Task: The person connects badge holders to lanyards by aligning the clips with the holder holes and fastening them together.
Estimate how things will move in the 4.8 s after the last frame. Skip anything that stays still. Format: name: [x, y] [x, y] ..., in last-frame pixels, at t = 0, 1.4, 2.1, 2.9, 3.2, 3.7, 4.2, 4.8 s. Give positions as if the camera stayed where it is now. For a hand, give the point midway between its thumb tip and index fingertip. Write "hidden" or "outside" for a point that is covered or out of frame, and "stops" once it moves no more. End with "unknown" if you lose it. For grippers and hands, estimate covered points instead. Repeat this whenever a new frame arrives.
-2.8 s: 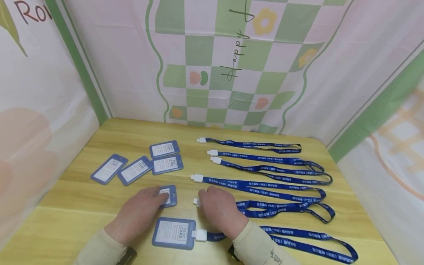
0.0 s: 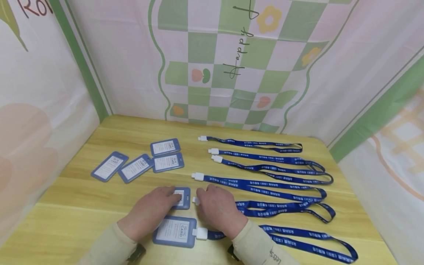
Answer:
blue badge holder: [174, 198] [176, 200] [177, 200] [177, 200] [178, 202] [178, 202] stops
left hand: [186, 200] [187, 202] [188, 203] [188, 204] [188, 205] [189, 206] [191, 210] [192, 211]
right hand: [209, 202] [209, 203] [206, 203] [206, 202] [205, 202] [208, 203] [210, 206] [220, 210]

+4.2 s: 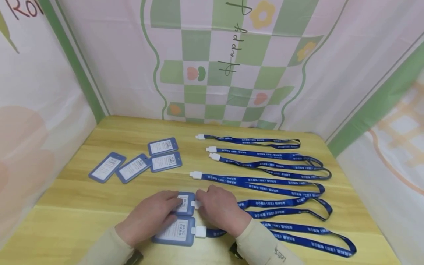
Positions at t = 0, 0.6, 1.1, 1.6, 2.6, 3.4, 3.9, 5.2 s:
blue lanyard with white clip: [269, 206] [269, 208] [269, 208] [269, 210] [268, 214] stops
right hand: [208, 204] [218, 208] [233, 208] [258, 207] [289, 210] [284, 205] [262, 195] [220, 183]

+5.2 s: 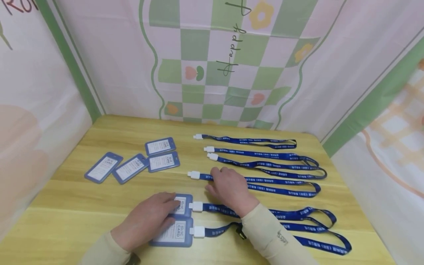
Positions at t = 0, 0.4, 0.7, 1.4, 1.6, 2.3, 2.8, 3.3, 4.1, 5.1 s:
blue badge holder: [171, 231] [171, 231] [171, 231] [171, 231] [172, 232] [175, 238] stops
right hand: [219, 183] [216, 181] [214, 179] [207, 178] [207, 179] [209, 181] stops

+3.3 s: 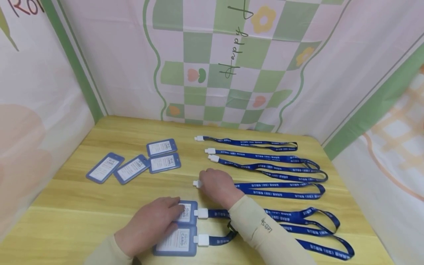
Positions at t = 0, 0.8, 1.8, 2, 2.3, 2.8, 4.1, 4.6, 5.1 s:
blue badge holder: [164, 162] [164, 162] [165, 162] [165, 162] [165, 162] [166, 165] [169, 170] [170, 172] [171, 175]
left hand: [191, 216] [183, 184] [183, 172] [183, 173] [183, 173] [183, 176] [185, 181] [186, 183] [187, 185]

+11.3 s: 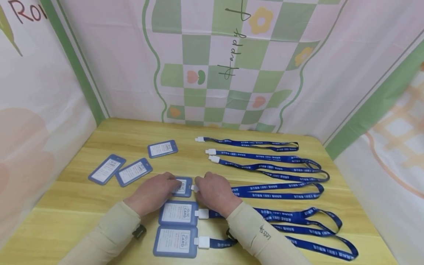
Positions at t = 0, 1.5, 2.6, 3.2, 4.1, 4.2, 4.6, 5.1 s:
left hand: [186, 189] [186, 191] [187, 192] [187, 191] [189, 191] [189, 191] [193, 193] [195, 196]

